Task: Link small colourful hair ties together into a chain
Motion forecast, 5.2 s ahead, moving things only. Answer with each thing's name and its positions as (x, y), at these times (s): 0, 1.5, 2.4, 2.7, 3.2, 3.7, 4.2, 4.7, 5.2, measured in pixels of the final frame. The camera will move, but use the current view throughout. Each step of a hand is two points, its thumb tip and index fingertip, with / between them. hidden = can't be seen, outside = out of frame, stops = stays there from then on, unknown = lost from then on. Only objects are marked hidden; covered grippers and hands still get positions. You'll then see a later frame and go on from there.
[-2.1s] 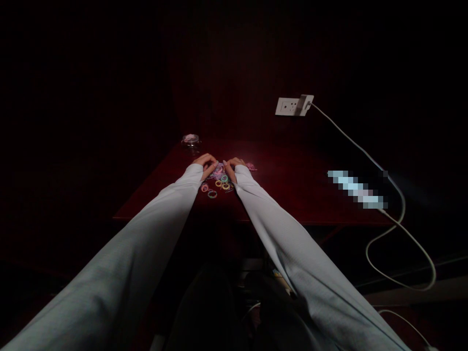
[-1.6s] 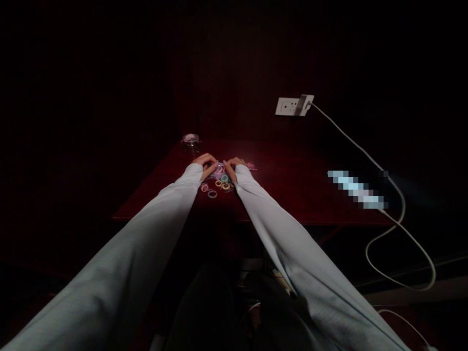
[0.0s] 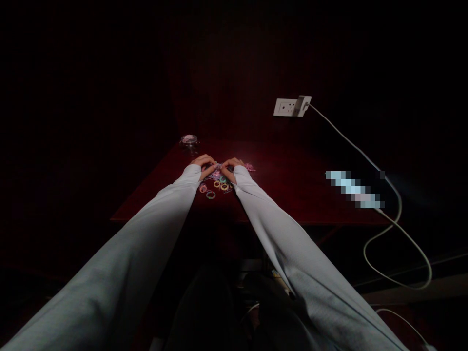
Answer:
small pinkish lilac hair tie: (220, 166) (250, 163) hidden hidden hidden hidden hidden hidden hidden
left hand: (218, 164)/(216, 168) (204, 159)/(206, 161) (203, 157)/(204, 160) (198, 154)/(198, 161) (199, 152)/(202, 164) (207, 168)/(204, 168) (206, 169)/(206, 168) (205, 163)/(204, 167) (208, 170)/(205, 173)
right hand: (221, 167)/(219, 169) (252, 159)/(251, 163) (233, 160)/(235, 170) (228, 163)/(230, 172) stops

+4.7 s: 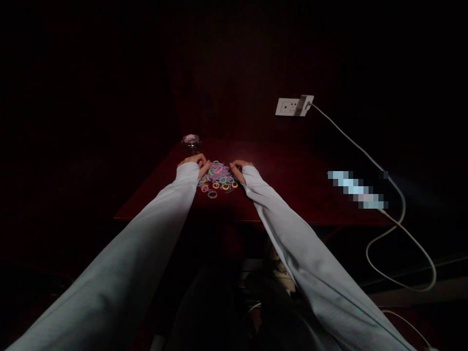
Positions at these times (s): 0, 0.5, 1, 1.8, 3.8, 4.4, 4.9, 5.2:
pile of colourful hair ties: (219, 176) (219, 177) (219, 177) (219, 177) (205, 175) (207, 176) (208, 175) (214, 176)
right hand: (229, 163)/(229, 172) (228, 163)/(229, 172) (228, 163)/(229, 172) (228, 164)/(229, 172) (200, 179)/(197, 175) (214, 167)/(211, 167) (214, 166)/(211, 166) (229, 156)/(221, 159)

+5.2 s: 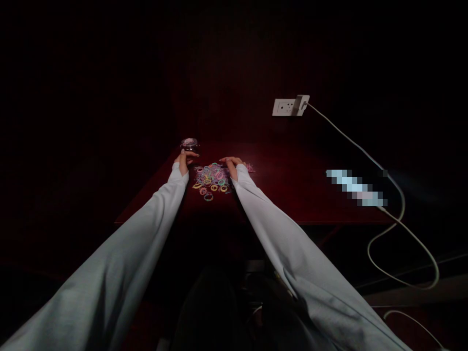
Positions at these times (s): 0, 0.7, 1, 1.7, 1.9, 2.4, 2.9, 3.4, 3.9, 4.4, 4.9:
left hand: (184, 146)/(196, 157) (205, 161)/(204, 169) (207, 156)/(207, 169) (218, 174)/(214, 163) (217, 176)/(215, 163) (209, 166)/(208, 164) (205, 161)/(204, 159) (203, 165)/(203, 161) (207, 163)/(213, 165) (208, 164)/(214, 157) (209, 164)/(214, 160)
right hand: (226, 158)/(219, 161) (228, 166)/(225, 168) unknown

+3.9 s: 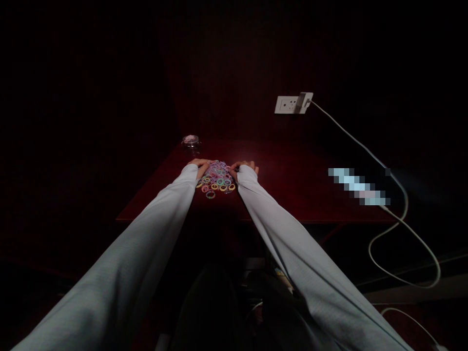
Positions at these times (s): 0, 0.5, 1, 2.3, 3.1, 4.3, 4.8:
right hand: (228, 169)/(229, 171) (227, 167)/(228, 172) (226, 164)/(224, 168) (220, 160)/(218, 166) (216, 161)/(215, 168) stops

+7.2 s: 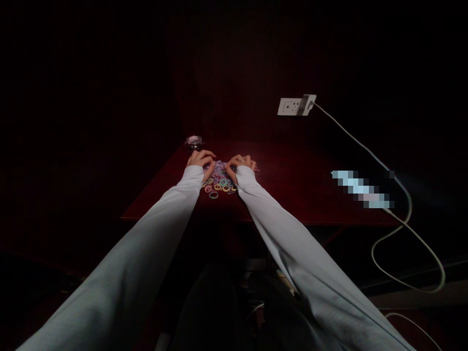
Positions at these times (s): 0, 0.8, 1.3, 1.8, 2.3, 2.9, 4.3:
small purple hair tie: (220, 163) (221, 163) (221, 161) (220, 163) (226, 162) (255, 162) (254, 161)
right hand: (223, 163)/(224, 170) (230, 163)/(228, 167) (234, 160)/(233, 166) (226, 162)/(225, 167) (228, 159)/(228, 165) (256, 159)/(257, 162) (253, 159)/(253, 161)

